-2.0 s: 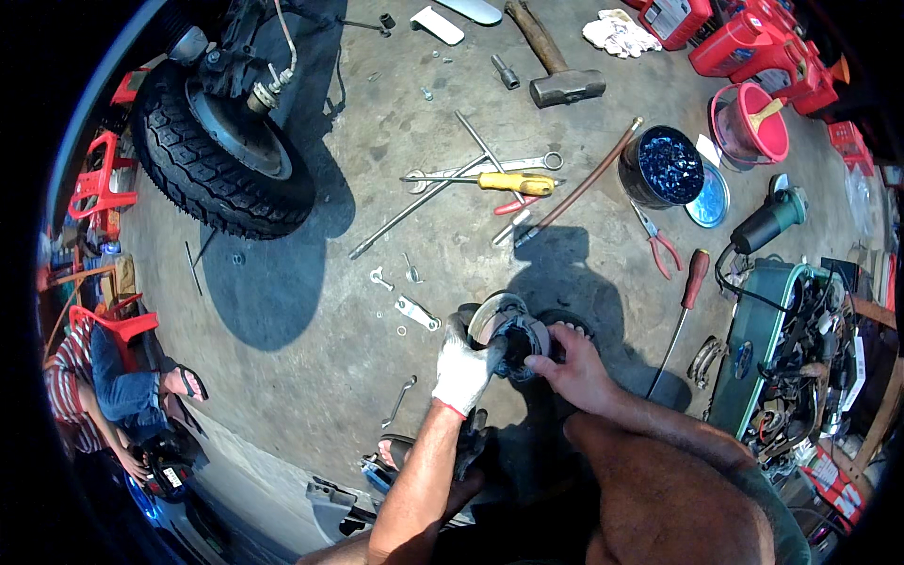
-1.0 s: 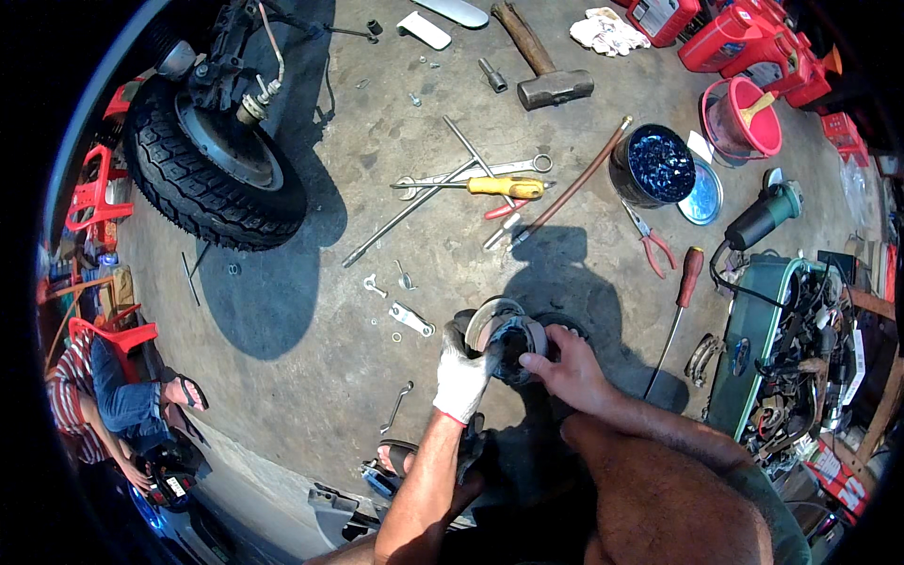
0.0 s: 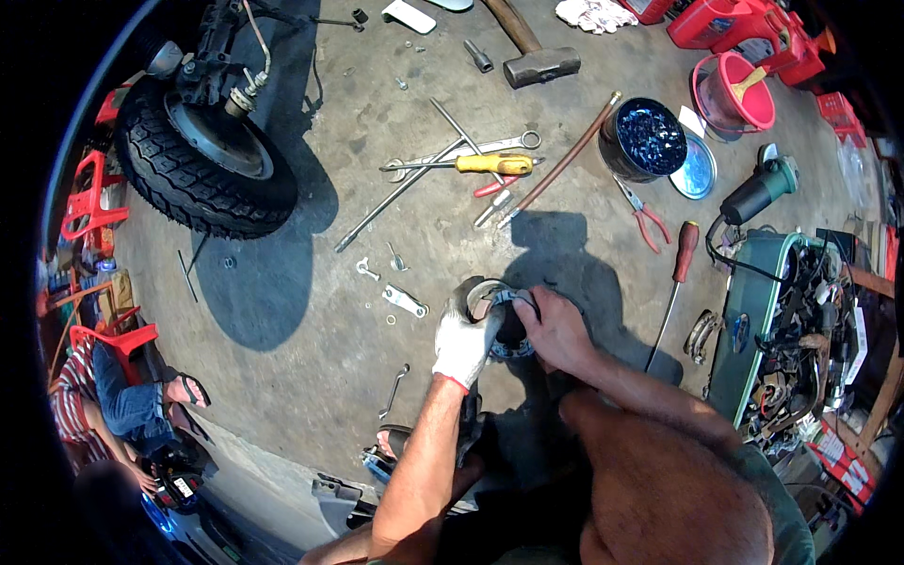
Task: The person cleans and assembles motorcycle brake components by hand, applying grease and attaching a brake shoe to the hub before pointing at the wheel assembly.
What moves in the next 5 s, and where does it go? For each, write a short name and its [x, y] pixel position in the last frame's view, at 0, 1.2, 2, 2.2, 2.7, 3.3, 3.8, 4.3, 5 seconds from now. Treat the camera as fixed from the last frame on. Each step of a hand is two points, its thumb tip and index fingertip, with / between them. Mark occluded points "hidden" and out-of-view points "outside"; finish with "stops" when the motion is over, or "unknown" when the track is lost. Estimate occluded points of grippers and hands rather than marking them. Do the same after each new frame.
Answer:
ring-shaped brake shoe pair: [507, 325] [482, 292] [489, 289] [489, 289] [492, 286] [493, 290] [495, 288] [488, 294] [483, 301]
left hand: [497, 306]/[483, 282] [465, 274]/[463, 263] [472, 268]/[465, 269] [475, 268]/[468, 268] [478, 265]/[468, 273] [477, 268]/[471, 271] [482, 265]/[470, 268] [474, 281]/[463, 269] [465, 294]/[460, 276]
right hand: [518, 304]/[533, 306] [479, 262]/[494, 265] [477, 262]/[499, 260] [479, 260]/[499, 255] [483, 258]/[502, 252] [482, 259]/[500, 252] [487, 259]/[504, 250] [483, 266]/[496, 262] [477, 274]/[481, 271]

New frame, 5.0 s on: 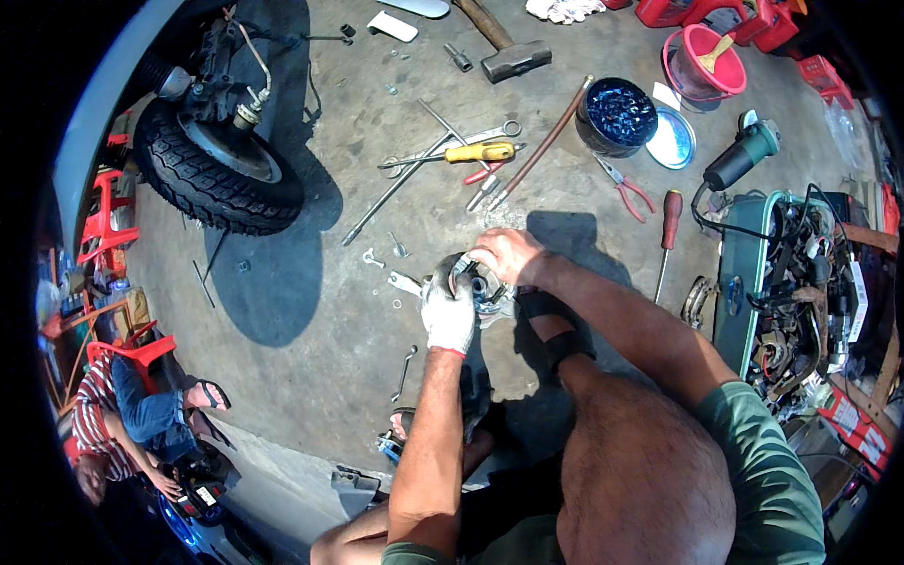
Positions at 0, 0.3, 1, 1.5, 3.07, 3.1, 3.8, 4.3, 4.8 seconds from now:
round metal brake backing plate: [482, 287] [482, 287] [482, 287] [482, 287] [482, 287] [482, 287] [414, 253] [407, 266] [412, 299]
ring-shaped brake shoe pair: [479, 281] [474, 282] [478, 272] [476, 261] [436, 252] [436, 252] [426, 260] [415, 277] [427, 323]
yellow-handled screwdriver: [460, 154] [460, 154] [460, 154] [460, 154] [508, 168] [496, 194] [521, 189] [531, 191] [516, 203]
left hand: [461, 275]/[455, 259] [458, 275]/[450, 256] [463, 263]/[448, 243] [468, 254]/[449, 231] [412, 247]/[397, 239] [414, 245]/[399, 236] [406, 257]/[405, 244] [400, 277]/[406, 254] [395, 321]/[406, 259]
right hand: [471, 256]/[475, 254] [472, 257]/[474, 244] [486, 257]/[487, 237] [503, 256]/[492, 219] [473, 214]/[473, 182] [469, 226]/[469, 196] [494, 219]/[497, 179] [503, 221]/[507, 180] [502, 235]/[501, 196]

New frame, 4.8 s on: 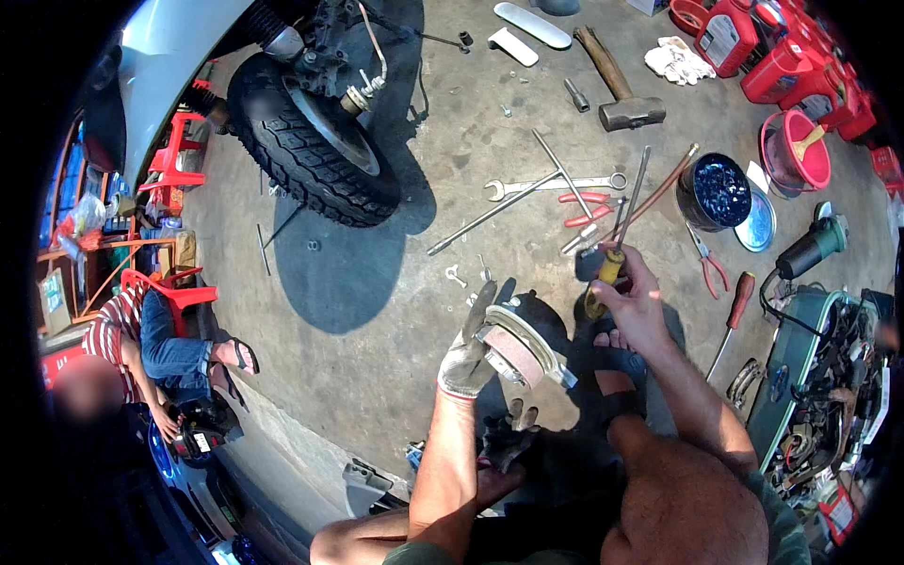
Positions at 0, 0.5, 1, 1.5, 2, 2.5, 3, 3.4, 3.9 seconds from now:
round metal brake backing plate: [525, 340] [527, 334] [524, 326] [525, 328] [531, 326] [527, 322] [534, 317] [543, 299] [547, 297]
ring-shaped brake shoe pair: [513, 357] [523, 349] [523, 340] [525, 340] [531, 343] [528, 338] [533, 323] [542, 305] [548, 301]
yellow-handled screwdriver: [614, 257] [603, 230] [598, 208] stops
left hand: [478, 347]/[495, 285] [501, 348]/[501, 284] [509, 337]/[495, 285] [510, 337]/[497, 286] [525, 345]/[503, 288] [520, 340]/[498, 287] [514, 310]/[500, 281] [524, 290]/[513, 267] [530, 293]/[515, 265]
right hand: [597, 286]/[604, 248] [599, 254]/[608, 218] [593, 262]/[594, 241] [569, 325]/[568, 313] [602, 283]/[605, 276] [628, 284]/[623, 259] [625, 291]/[623, 269] [637, 296]/[636, 274] [680, 297]/[678, 285]

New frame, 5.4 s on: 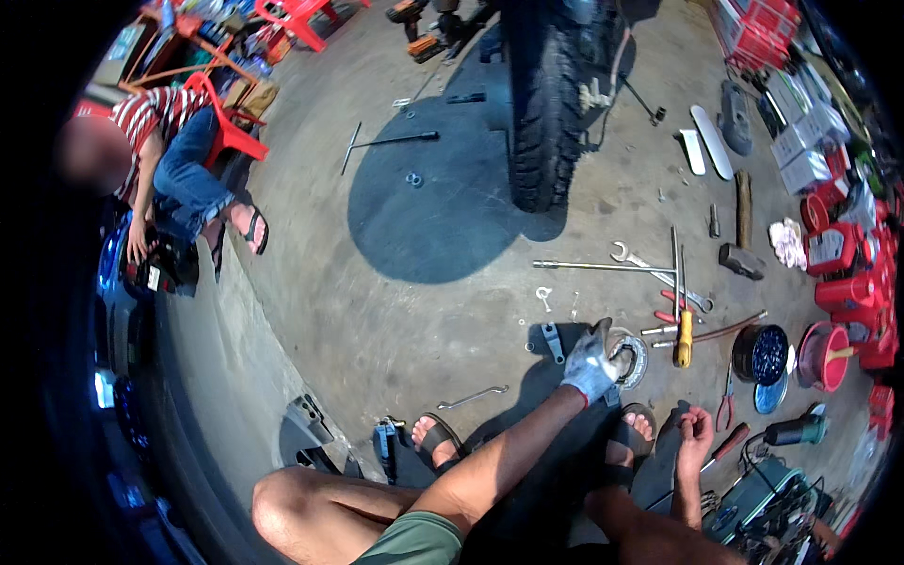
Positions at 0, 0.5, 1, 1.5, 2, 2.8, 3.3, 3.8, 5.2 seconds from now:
left hand: [627, 352]/[606, 319] [612, 359]/[592, 331] [589, 369]/[574, 345] [575, 379]/[564, 358] [556, 387]/[543, 363] [274, 362]/[264, 311] [361, 309]/[357, 297] [357, 244]/[346, 232] [365, 253]/[351, 242]
right hand: [689, 418]/[691, 411] [675, 445]/[682, 430] [743, 446]/[757, 425] [768, 391]/[778, 356] [768, 372]/[774, 343] [780, 360]/[784, 340] [589, 326]/[572, 309] [468, 173]/[482, 143] [482, 146]/[508, 103]

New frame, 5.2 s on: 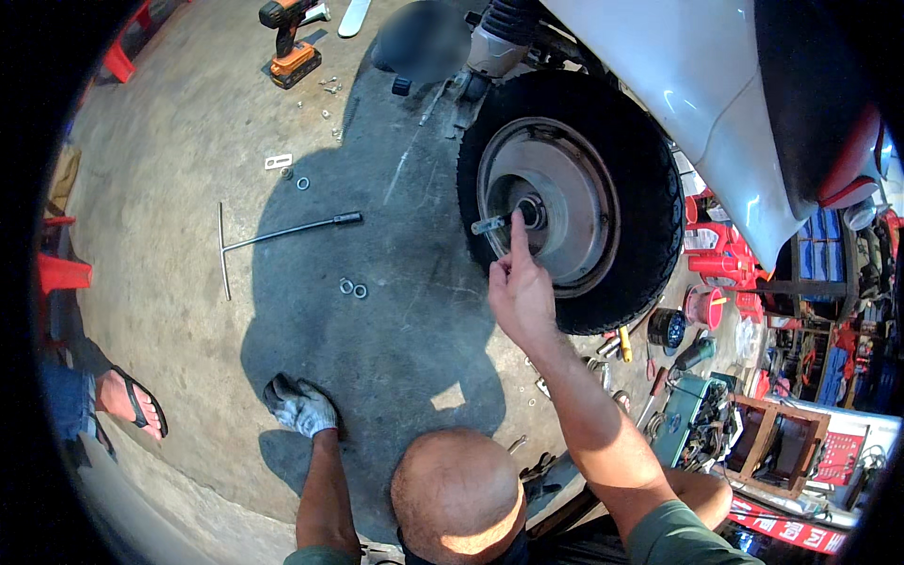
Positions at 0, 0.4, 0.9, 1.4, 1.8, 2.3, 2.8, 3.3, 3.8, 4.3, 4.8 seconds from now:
right hand: [498, 273]/[522, 216] [495, 276]/[519, 220] [498, 267]/[516, 215] [485, 269]/[524, 222] [479, 266]/[523, 228] [501, 242]/[503, 223] [513, 246]/[496, 233] [483, 274]/[509, 221] [497, 257]/[504, 211] [508, 249]/[516, 205] [499, 268]/[511, 212]

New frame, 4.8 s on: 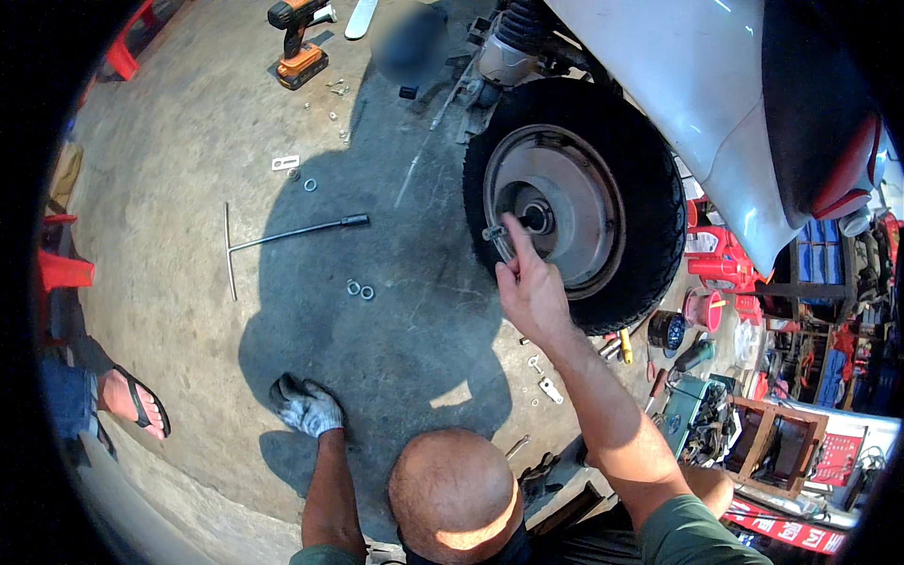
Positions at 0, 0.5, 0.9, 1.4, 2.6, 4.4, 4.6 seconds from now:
right hand: [506, 270]/[518, 215] [505, 272]/[532, 223] [492, 283]/[509, 232] [528, 245]/[524, 238] [500, 253]/[505, 226] [491, 265]/[527, 235] [495, 253]/[527, 228]

